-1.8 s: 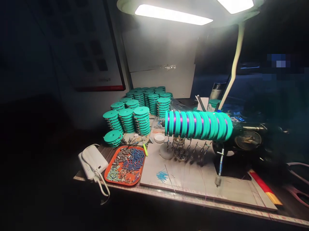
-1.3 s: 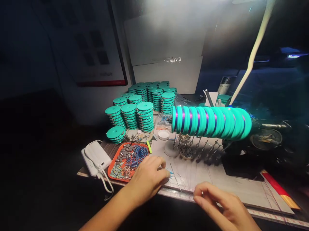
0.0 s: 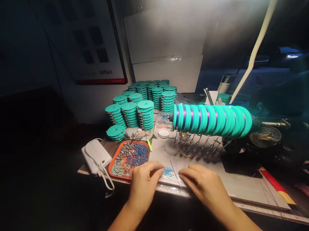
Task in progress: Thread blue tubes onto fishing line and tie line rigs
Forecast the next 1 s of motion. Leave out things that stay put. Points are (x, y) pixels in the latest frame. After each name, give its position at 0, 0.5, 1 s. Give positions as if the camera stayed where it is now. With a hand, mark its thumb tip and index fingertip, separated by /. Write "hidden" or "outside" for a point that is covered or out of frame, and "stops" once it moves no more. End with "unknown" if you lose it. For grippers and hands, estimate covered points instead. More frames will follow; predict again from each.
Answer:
left hand: (162, 170)/(166, 170) (160, 164)/(163, 166) (164, 174)/(167, 177)
right hand: (182, 173)/(181, 178) (189, 172)/(185, 176) (186, 173)/(185, 180)

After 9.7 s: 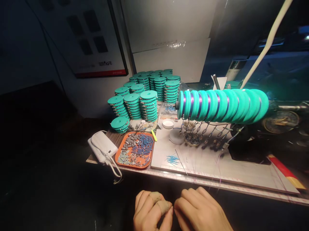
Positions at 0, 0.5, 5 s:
thin purple fishing line: (220, 178) (220, 177) (188, 189)
left hand: (166, 203)/(171, 209) (165, 203)/(171, 210) (171, 188)/(161, 176)

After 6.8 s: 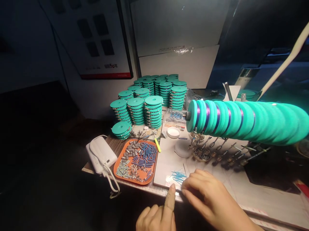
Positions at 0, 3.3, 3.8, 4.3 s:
thin purple fishing line: hidden (229, 201) (240, 207) hidden
left hand: (166, 205)/(171, 188) (239, 214)/(227, 211) outside/(223, 189) (251, 216)/(267, 216)
right hand: (185, 188)/(187, 198) (243, 210)/(240, 223) outside (249, 224)/(247, 230)

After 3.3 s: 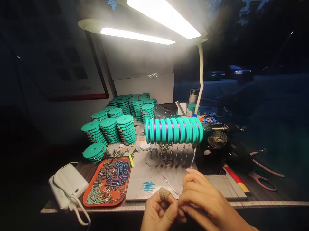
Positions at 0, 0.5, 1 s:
left hand: (179, 205)/(176, 207) (185, 216)/(174, 190) (184, 203)/(193, 200)
right hand: (185, 202)/(182, 213) (187, 214)/(186, 219) (188, 212)/(190, 218)

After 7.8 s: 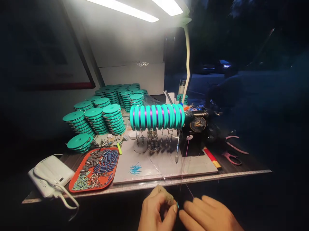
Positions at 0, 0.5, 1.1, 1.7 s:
small blue tube: (177, 205) (173, 203) (168, 201) (183, 208)
thin purple fishing line: (182, 182) (184, 155) (177, 173) (186, 180)
left hand: (180, 205)/(180, 214) (163, 191)/(166, 198) (168, 200)/(169, 205) (187, 210)/(181, 214)
right hand: (183, 213)/(181, 219) (162, 186)/(161, 190) (169, 187)/(170, 194) (182, 202)/(184, 211)

